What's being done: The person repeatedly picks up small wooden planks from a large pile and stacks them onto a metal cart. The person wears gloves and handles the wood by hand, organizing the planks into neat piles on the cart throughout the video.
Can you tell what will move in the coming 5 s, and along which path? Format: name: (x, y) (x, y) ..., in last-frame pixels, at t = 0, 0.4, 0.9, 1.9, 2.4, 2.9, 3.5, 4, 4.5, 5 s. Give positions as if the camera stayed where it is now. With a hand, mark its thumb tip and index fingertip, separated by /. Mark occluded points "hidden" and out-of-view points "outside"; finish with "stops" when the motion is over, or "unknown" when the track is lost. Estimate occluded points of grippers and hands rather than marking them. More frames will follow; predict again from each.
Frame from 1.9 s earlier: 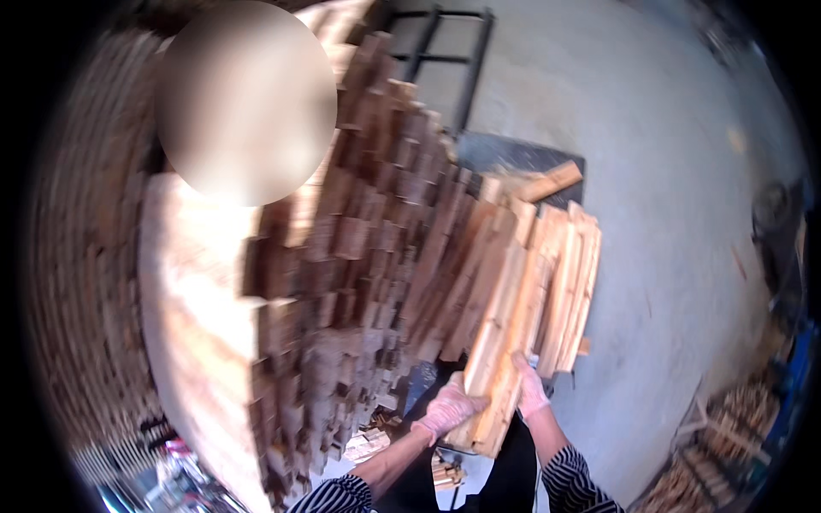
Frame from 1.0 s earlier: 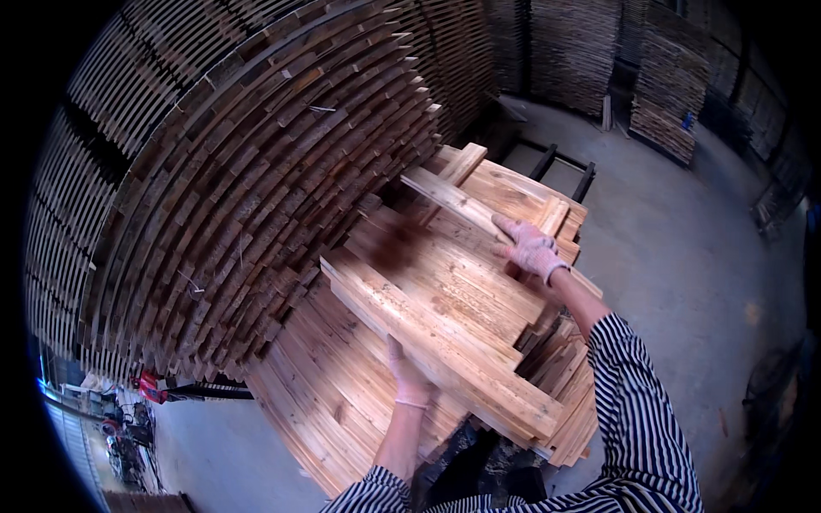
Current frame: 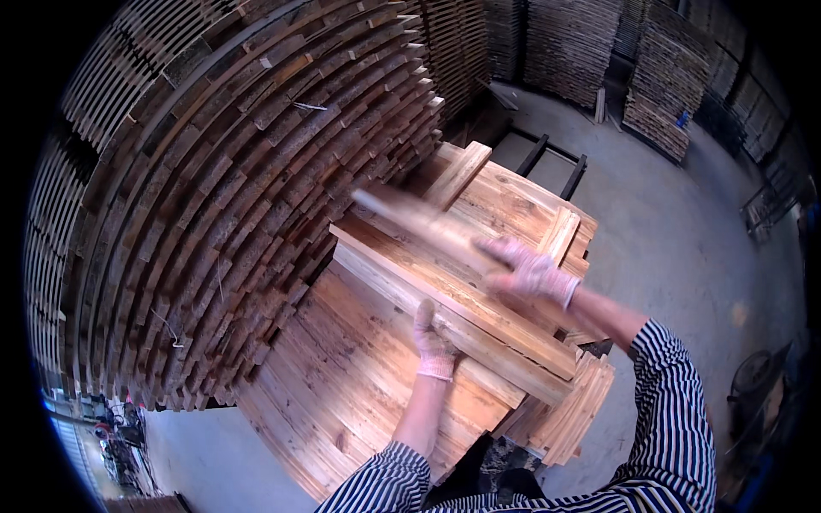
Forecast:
bundle of wooden planks: (449, 314) (453, 307) (472, 282) (474, 268) (478, 252) hidden hidden hidden hidden hidden
bundle of wooden planks: (575, 410) (575, 410) (575, 410) (575, 410) (575, 410) (575, 410) (575, 410) (579, 408) (571, 413) (565, 442)
left hand: (421, 304)/(443, 290) (423, 298)/(446, 284) (443, 270)/(475, 257) (440, 242)/(467, 242) (510, 247)/(489, 215) (500, 239)/(483, 211) (566, 450)/(575, 427) (569, 428)/(558, 416) (558, 430)/(548, 427) (543, 482)/(532, 456)
right hand: (485, 283)/(476, 239) (462, 269)/(466, 236) (494, 217)/(489, 201) (461, 241)/(468, 219) (512, 172)/(506, 163) (509, 181)/(512, 172) (552, 461)/(563, 459) (575, 415)/(584, 419) (560, 424)/(556, 425) (545, 453)/(544, 442)

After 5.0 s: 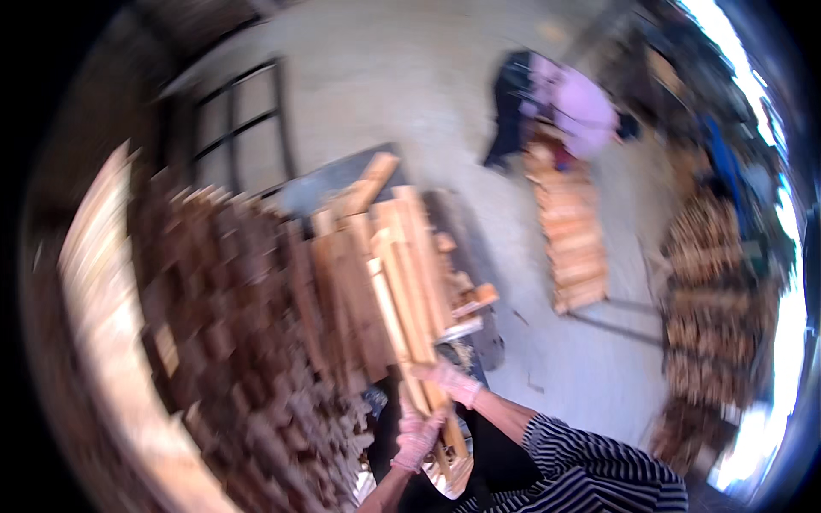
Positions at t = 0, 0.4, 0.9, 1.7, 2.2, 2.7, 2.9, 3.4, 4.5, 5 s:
bundle of wooden planks: (417, 346) (176, 414) (181, 505) outside outside stops
flat wooden plank: hidden hidden (137, 503) (120, 304) (114, 300) (116, 299) (118, 323) (110, 302) stops
brown wooden plank: hidden hidden hidden hidden hidden hidden hidden hidden (310, 398) (119, 466)
pale wooden plank: hidden hidden hidden hidden hidden hidden hidden hidden (300, 399) (128, 497)
left hand: (446, 409)/(408, 385) (165, 430)/(180, 388) outside/(150, 489) outside outside outside outside outside/(295, 477) (397, 488)/(343, 458) outside
right hand: (412, 376)/(412, 353) (267, 472)/(207, 363) (170, 512)/(140, 442) (132, 259)/(126, 270) (121, 263)/(118, 268) (117, 262)/(116, 277) (120, 239)/(108, 203) (386, 372)/(391, 353) (303, 401)/(294, 390) unknown

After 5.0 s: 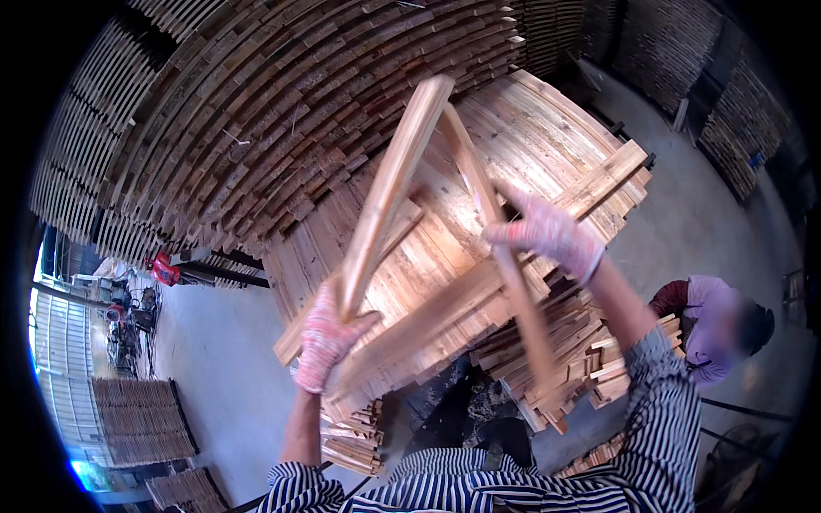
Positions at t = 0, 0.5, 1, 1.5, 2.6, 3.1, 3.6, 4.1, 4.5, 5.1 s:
brown wooden plank: (503, 244) (492, 153) (484, 129) stops
pale wooden plank: (385, 205) (357, 236) (363, 197) (312, 274) hidden hidden hidden hidden hidden hidden
bundle of wooden planks: hidden hidden hidden (588, 327) (575, 369) (571, 372) (569, 364) (566, 358) (580, 362) (604, 392)
left hand: (388, 319)/(352, 278) (338, 313)/(309, 286) (330, 273)/(310, 247) (307, 317)/(276, 310) (542, 351)/(535, 353) (554, 367)/(546, 369) (538, 349)/(537, 353) (533, 347)/(526, 349) (550, 355)/(543, 362) (591, 385)/(576, 388)
right hand: (493, 239)/(496, 186) (496, 158)/(469, 156) (468, 138)/(458, 130) (417, 308)/(408, 282) (550, 372)/(564, 380) (542, 368)/(551, 378) (542, 370)/(544, 381) (541, 365)/(538, 377) (540, 367)/(533, 374) (558, 396)/(543, 397)

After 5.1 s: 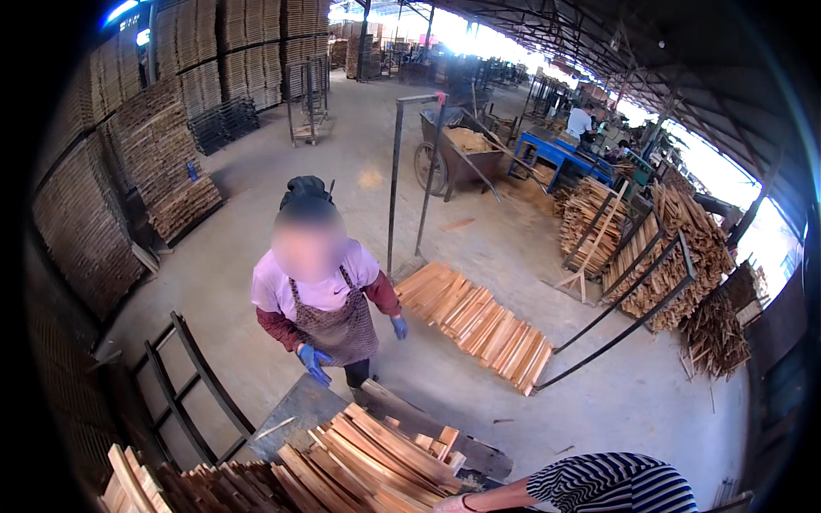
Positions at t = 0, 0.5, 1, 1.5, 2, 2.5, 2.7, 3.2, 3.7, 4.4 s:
bundle of wooden planks: (385, 475) (397, 477) (409, 485) outside hidden hidden hidden hidden hidden hidden
left hand: (380, 499)/(392, 495) (395, 505)/(391, 500) (405, 499)/(378, 499) outside outside unknown
right hand: (408, 509)/(417, 507) outside/(388, 511) (396, 488)/(401, 492) outside/(392, 487) outside unknown

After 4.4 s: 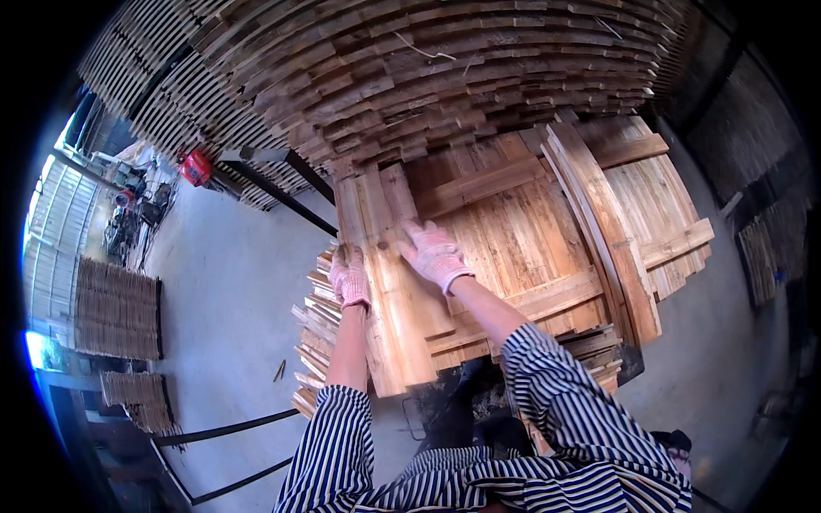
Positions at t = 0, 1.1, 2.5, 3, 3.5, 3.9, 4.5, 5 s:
bundle of wooden planks: (603, 231) (610, 226) (591, 236) (519, 231) (509, 235) hidden hidden hidden
bundle of wooden planks: hidden hidden hidden hidden (613, 384) (595, 391) (591, 403) (597, 409)
left hand: (356, 251)/(342, 246) (357, 255)/(342, 244) (361, 253)/(343, 241) (353, 250)/(338, 239) (304, 357)/(305, 346) (510, 402)/(500, 394) (529, 406)/(520, 409) (566, 412)/(557, 411)
right hand: (414, 245)/(425, 216) (562, 220)/(584, 186) (509, 222)/(522, 202) (509, 209)/(518, 202) (465, 387)/(468, 377) (557, 402)/(569, 415) (570, 397)/(572, 408) (565, 411)/(559, 400)

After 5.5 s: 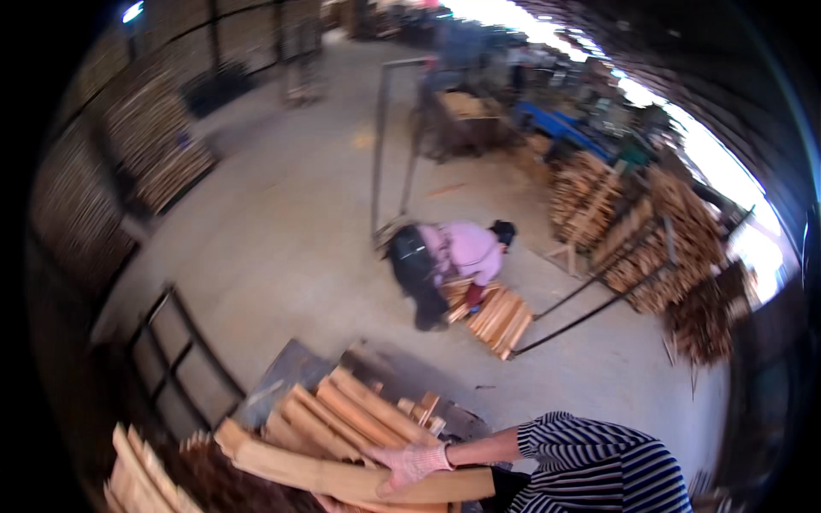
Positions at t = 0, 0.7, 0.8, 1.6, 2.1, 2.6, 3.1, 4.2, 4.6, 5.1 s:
bundle of wooden planks: (353, 472) outside outside hidden hidden hidden hidden outside hidden hidden
bundle of pale wooden planks: hidden hidden hidden hidden hidden hidden hidden (346, 459) (359, 444) (353, 461)
right hand: (384, 495)/(365, 460) outside outside outside outside outside unknown

